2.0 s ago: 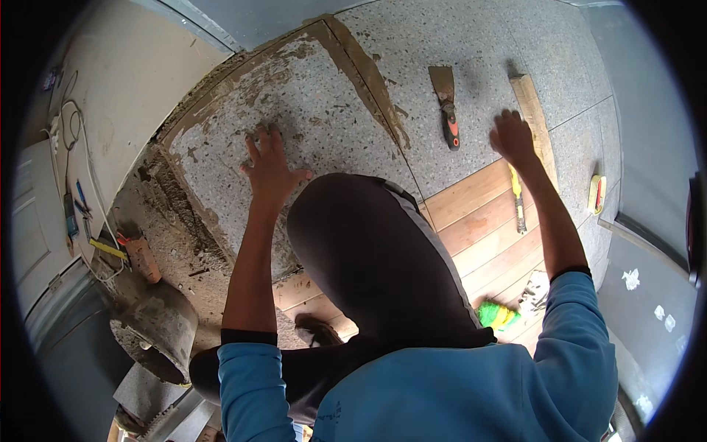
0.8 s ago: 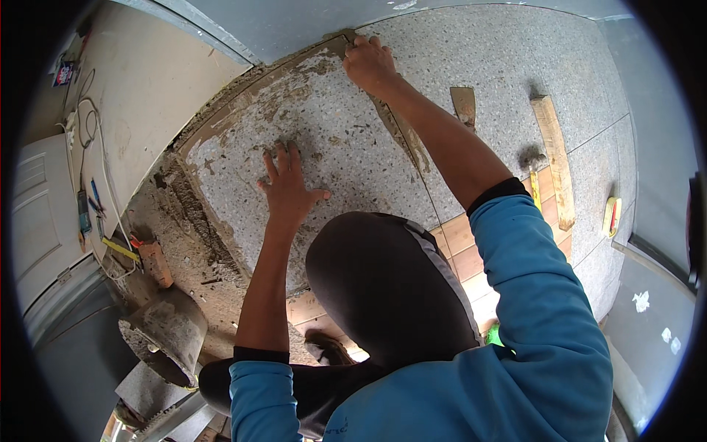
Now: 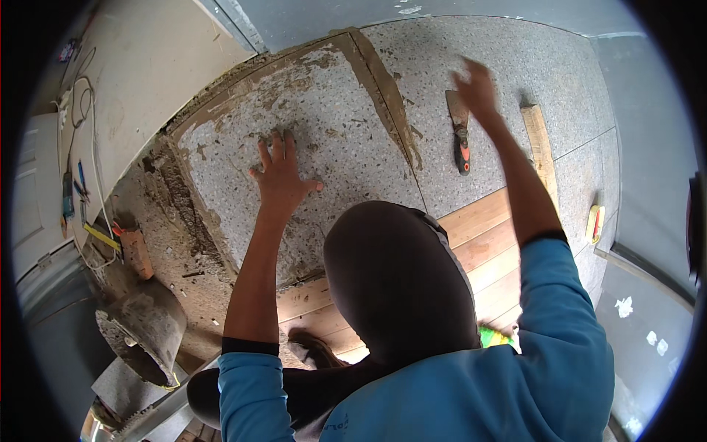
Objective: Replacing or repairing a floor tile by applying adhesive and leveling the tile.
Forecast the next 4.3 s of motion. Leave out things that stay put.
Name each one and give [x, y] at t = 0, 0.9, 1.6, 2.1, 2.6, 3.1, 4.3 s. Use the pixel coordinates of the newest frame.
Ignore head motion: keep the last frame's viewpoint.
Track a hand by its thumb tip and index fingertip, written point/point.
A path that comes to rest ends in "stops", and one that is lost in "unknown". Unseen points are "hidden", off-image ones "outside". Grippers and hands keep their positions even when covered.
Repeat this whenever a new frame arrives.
wooden plank: [544, 160] [506, 117] [302, 186] [302, 196] [307, 199] [300, 178] [300, 176]
yellow-handled hammer: [522, 191] [522, 191] [522, 191] [522, 191] [524, 184] [523, 191] [304, 121]
left hand: [317, 188]/[287, 135] [200, 173]/[183, 178] [242, 169]/[230, 170] [310, 179]/[279, 164] [310, 173]/[278, 158] [315, 179]/[274, 162] [313, 174]/[271, 154]
right hand: [450, 73]/[460, 58] [507, 128]/[518, 99] [287, 174]/[302, 173] [281, 161]/[305, 156] [521, 169]/[535, 167] [517, 183]/[520, 189] [294, 127]/[311, 123]

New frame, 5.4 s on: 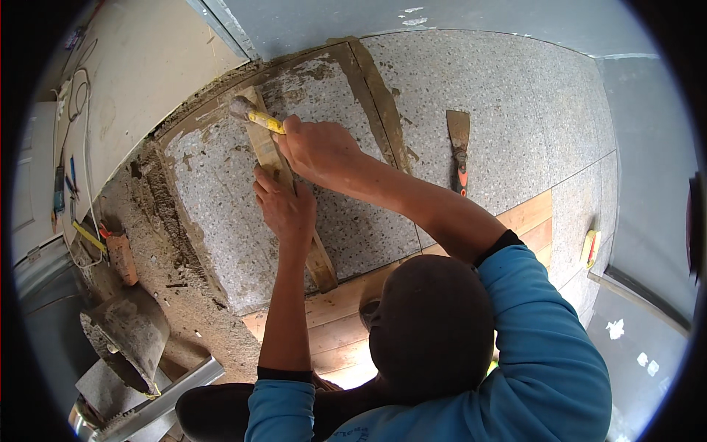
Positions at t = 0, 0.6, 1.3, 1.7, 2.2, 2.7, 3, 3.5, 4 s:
yellow-handled hammer: [287, 129] [286, 131] [275, 122] [281, 130] [261, 137] [258, 132] [252, 127] [249, 128] [264, 133]
right hand: [290, 148]/[300, 138] [292, 149]/[301, 140] [283, 142]/[294, 133] [277, 135]/[294, 131] [266, 136]/[287, 133] [266, 138]/[288, 135] [260, 136]/[283, 132] [258, 137]/[280, 132] [278, 143]/[288, 135]

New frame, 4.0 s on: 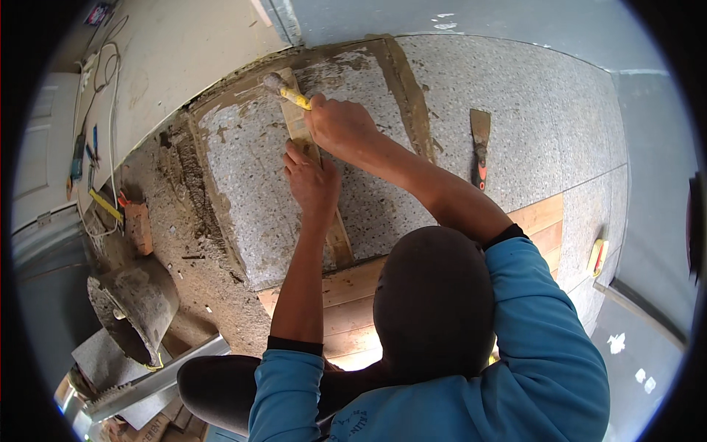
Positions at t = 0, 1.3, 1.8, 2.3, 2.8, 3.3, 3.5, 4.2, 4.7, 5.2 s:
wooden plank: [310, 164] [319, 163] [317, 163] [350, 158] [364, 153] stops
yellow-handled hammer: [313, 106] [323, 100] [322, 100] [364, 92] [378, 89] [376, 83] [372, 87] stops
left hand: [323, 161]/[288, 140] [335, 156]/[294, 142] [330, 160]/[294, 140] [362, 152]/[332, 132] [375, 147]/[340, 123] [375, 147]/[341, 123] [375, 147]/[340, 124] [378, 144]/[341, 124] [378, 146]/[343, 125] [382, 141]/[344, 125]
right hand: [316, 123]/[326, 117] [317, 111]/[334, 111] [319, 109]/[334, 110] [357, 100]/[371, 106] [368, 92]/[385, 100] [367, 89]/[383, 97] [363, 92]/[378, 96] [365, 94]/[381, 98] [363, 95]/[378, 99] [371, 98]/[382, 99]

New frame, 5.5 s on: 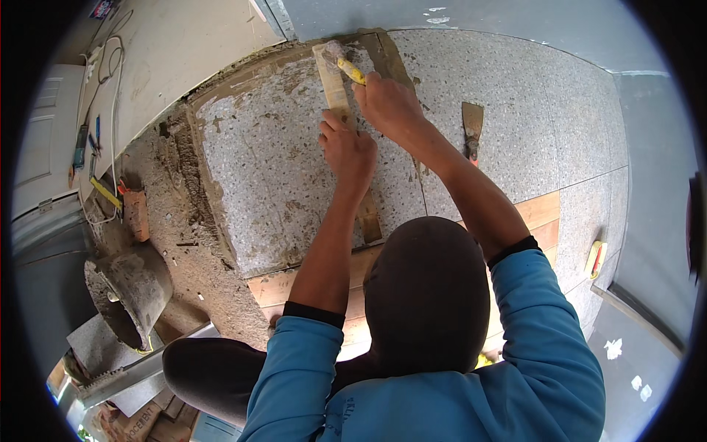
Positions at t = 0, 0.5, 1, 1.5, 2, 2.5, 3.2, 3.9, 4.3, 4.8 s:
wooden plank: [348, 141] [345, 141] [348, 139] [293, 166] [305, 166] [308, 165] [299, 167] [293, 168] [322, 153] [319, 156]
yellow-handled hammer: [367, 83] [355, 77] [353, 79] [298, 107] [282, 105] [277, 102] [271, 104] [290, 102] [319, 82] [313, 82]
left hand: [362, 134]/[329, 114] [356, 137]/[324, 116] [358, 134]/[330, 117] [299, 162]/[268, 144] [301, 159]/[269, 147] [302, 158]/[267, 146] [300, 166]/[267, 148] [297, 167]/[265, 149] [329, 150]/[298, 132] [326, 151]/[292, 132]
right hand: [360, 87]/[372, 92] [345, 82]/[362, 87] [345, 83]/[363, 88] [296, 112]/[315, 110] [287, 106]/[310, 98] [286, 102]/[310, 91] [276, 104]/[299, 100] [290, 106]/[311, 106] [316, 87]/[338, 89] [310, 91]/[331, 93]

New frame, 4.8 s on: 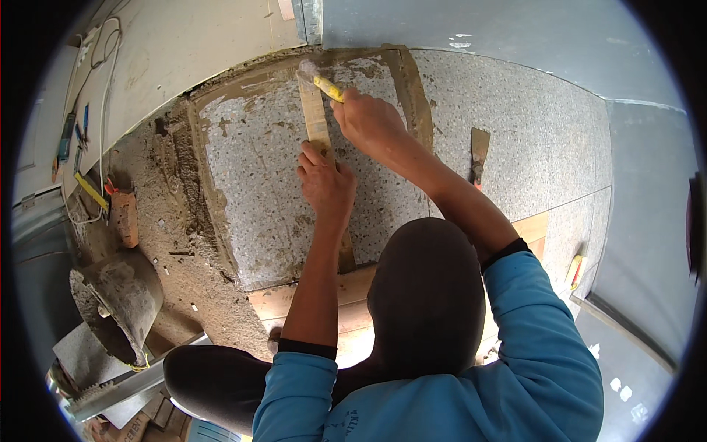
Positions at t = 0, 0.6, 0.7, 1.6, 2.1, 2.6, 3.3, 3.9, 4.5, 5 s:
wooden plank: [326, 168] [325, 171] [325, 171] [345, 163] [344, 162] [343, 163] [335, 170] stops
yellow-handled hammer: [344, 98] [342, 101] [342, 98] [378, 96] [372, 93] [526, 212] stops
left hand: [339, 166]/[305, 144] [338, 167]/[303, 143] [337, 168]/[303, 144] [355, 157]/[325, 137] [355, 157]/[327, 137] [356, 156]/[322, 133] [238, 146]/[222, 148] [200, 153]/[192, 154] [197, 155]/[192, 155] [204, 154]/[200, 158]
right hand: [334, 105]/[353, 109] [330, 109]/[348, 111] [328, 109]/[345, 108] [354, 104]/[366, 107] [347, 99]/[359, 105] [520, 176]/[518, 193] [427, 101]/[423, 85] [394, 64]/[391, 55] [401, 62]/[395, 53] [377, 93]/[388, 82]

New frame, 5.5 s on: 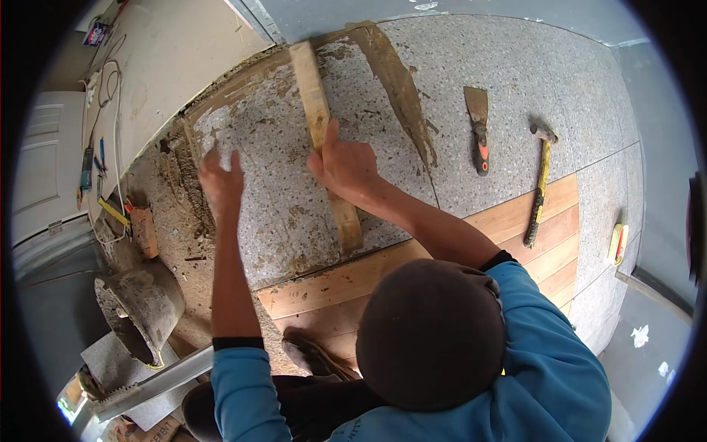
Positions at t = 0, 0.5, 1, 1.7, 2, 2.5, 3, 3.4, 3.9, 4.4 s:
wooden plank: [326, 147] [315, 135] [292, 141] [289, 151] [295, 135] [298, 131] [304, 120] stops
yellow-handled hammer: [541, 183] [541, 183] [541, 180] [546, 180] [468, 115] [365, 68] [367, 66] [364, 64] [368, 60] [370, 66]
left hand: [234, 153]/[216, 146] [326, 168]/[301, 140] [297, 159]/[274, 136] [300, 153]/[279, 137] [302, 153]/[282, 133] [304, 156]/[284, 134] [311, 140]/[289, 122] stops
right hand: [313, 158]/[338, 123] [369, 110]/[388, 117] [539, 164]/[553, 162] [539, 152]/[538, 158] [453, 109]/[454, 96] [357, 92]/[356, 69] [355, 94]/[354, 68] [361, 102]/[358, 73] stops

